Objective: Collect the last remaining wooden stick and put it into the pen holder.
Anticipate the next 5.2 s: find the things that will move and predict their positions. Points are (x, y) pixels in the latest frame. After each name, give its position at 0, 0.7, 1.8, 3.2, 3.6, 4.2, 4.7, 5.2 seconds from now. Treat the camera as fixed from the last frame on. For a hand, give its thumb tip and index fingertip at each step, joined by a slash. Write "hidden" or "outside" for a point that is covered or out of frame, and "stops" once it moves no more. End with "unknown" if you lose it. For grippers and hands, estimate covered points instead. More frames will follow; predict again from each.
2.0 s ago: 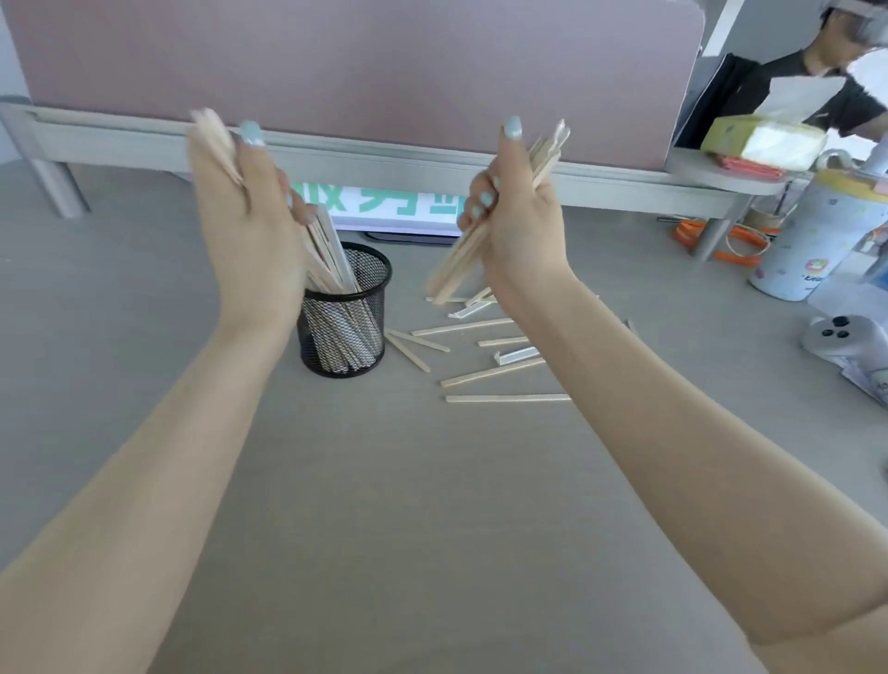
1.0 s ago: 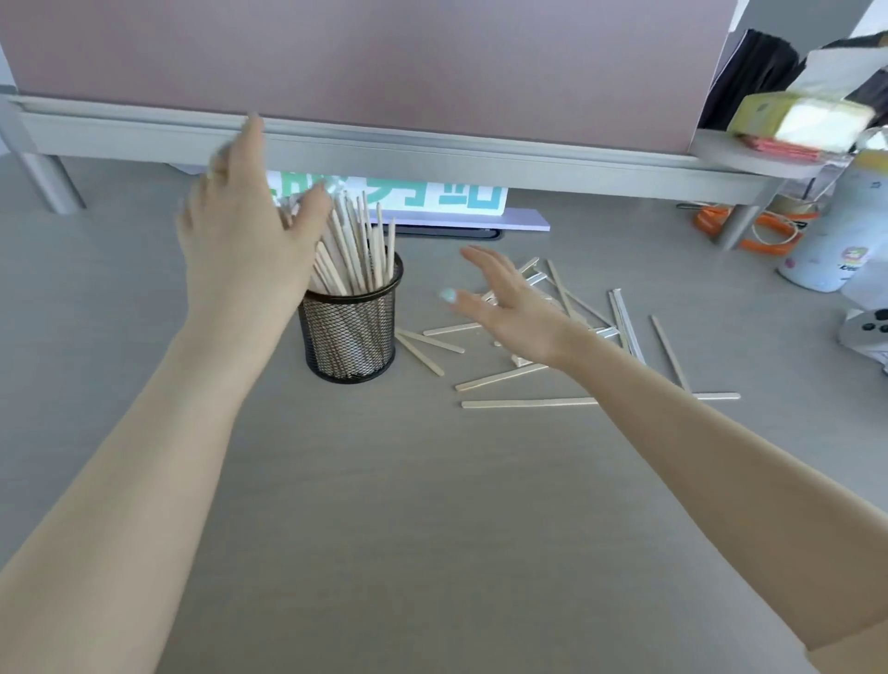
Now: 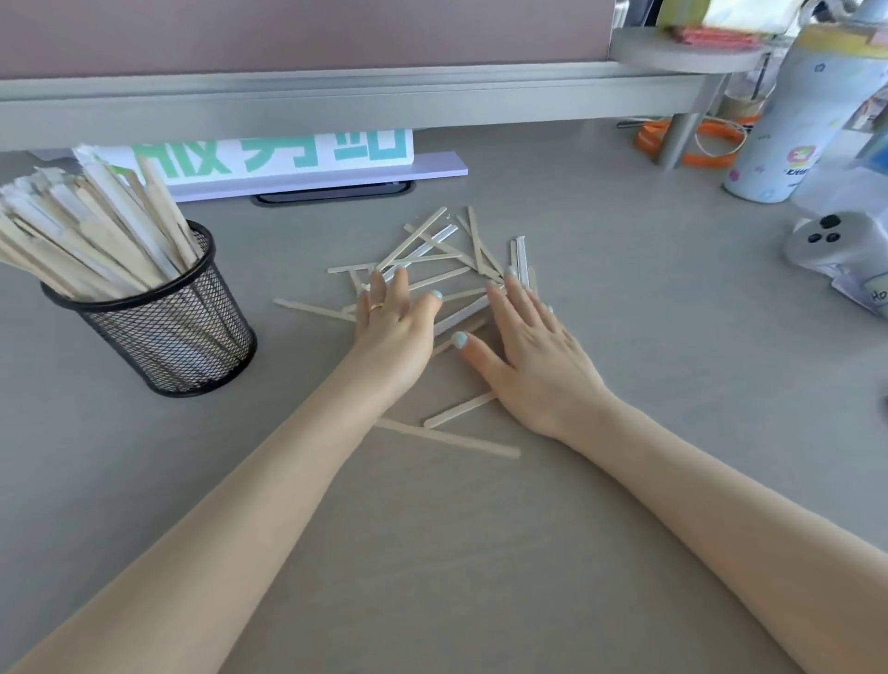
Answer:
bunch of bare and paper-wrapped wooden sticks: (451, 308) (450, 316) (424, 432) (431, 391) (446, 387) (394, 418) (411, 400) (396, 400)
left hand: (427, 290)/(417, 271) (455, 211)/(427, 204) (398, 556)/(411, 375) (431, 332)/(398, 289) (459, 416)/(466, 326) (341, 540)/(302, 353) (420, 445)/(416, 341) (376, 478)/(362, 336)
right hand: (458, 334)/(484, 274) (534, 268)/(538, 261) (507, 260)/(475, 253) (497, 386)/(492, 311) (481, 404)/(477, 315) (471, 348)/(476, 310) (432, 373)/(411, 340) (427, 391)/(437, 329)

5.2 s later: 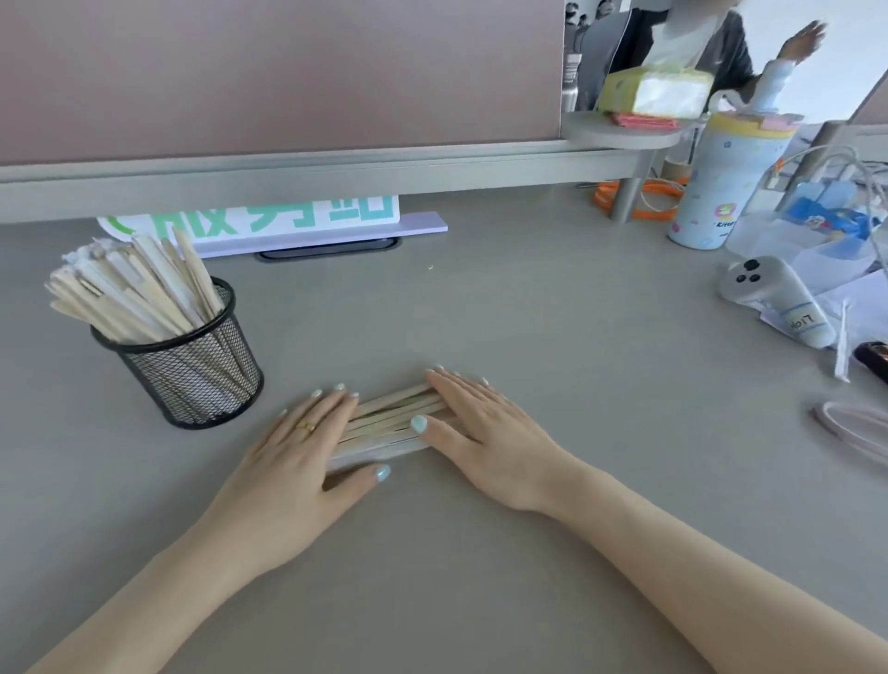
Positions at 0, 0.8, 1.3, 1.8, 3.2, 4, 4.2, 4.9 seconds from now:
black mesh pen holder: (186, 363) (186, 363) (186, 363) (186, 363) (186, 363) (186, 363) (186, 363) (208, 371)
bunch of bare and paper-wrapped wooden sticks: (388, 424) (371, 464) (364, 473) (366, 481) (469, 400) (213, 180) (175, 258) (214, 300)
left hand: (374, 482)/(358, 371) (351, 508)/(368, 494) (367, 451)/(379, 476) (370, 456)/(382, 471) (494, 460)/(498, 432) (117, 367)/outside (195, 377)/(72, 318) (220, 401)/(155, 332)
right hand: (416, 415)/(423, 363) (414, 445)/(400, 441) (446, 446)/(420, 452) (440, 449)/(424, 458) (413, 401)/(437, 408) (166, 165)/(188, 190) (150, 266)/(174, 268) (153, 194)/(149, 152)

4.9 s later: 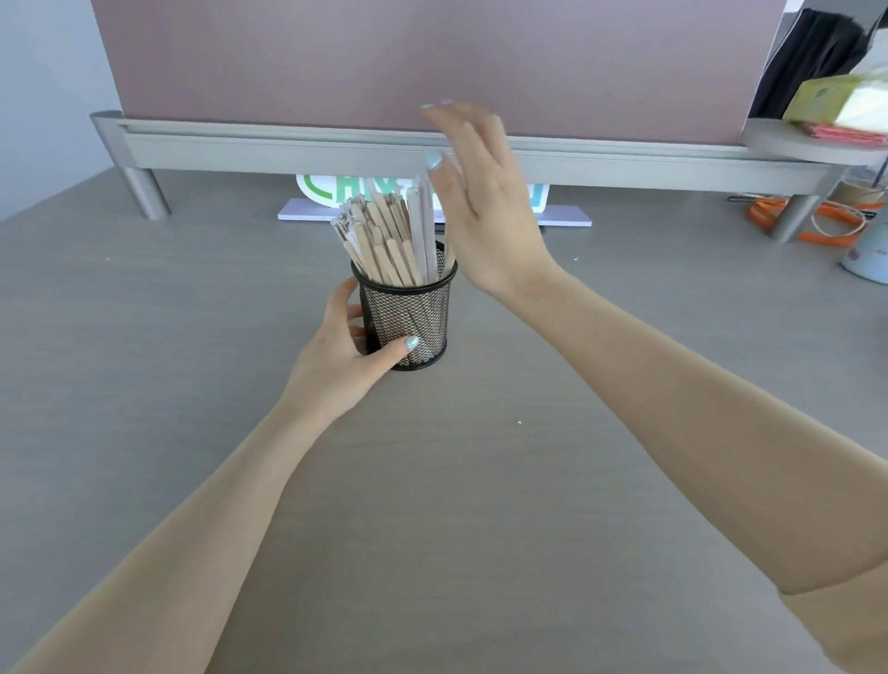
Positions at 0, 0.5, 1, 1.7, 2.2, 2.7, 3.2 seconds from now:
black mesh pen holder: (407, 313) (412, 318) (459, 333) (522, 340) (531, 331) (575, 266) (583, 245)
left hand: (417, 340)/(367, 274) (422, 349)/(393, 298) (486, 384)/(464, 330) (526, 428)/(515, 419) (535, 379)/(507, 324) (574, 304)/(539, 283) (582, 279)/(549, 260)
right hand: (436, 154)/(425, 119) (511, 204)/(509, 154) (430, 347)/(466, 296) (521, 328)/(531, 286) (555, 395)/(565, 317) (587, 303)/(594, 276) (594, 280)/(602, 261)

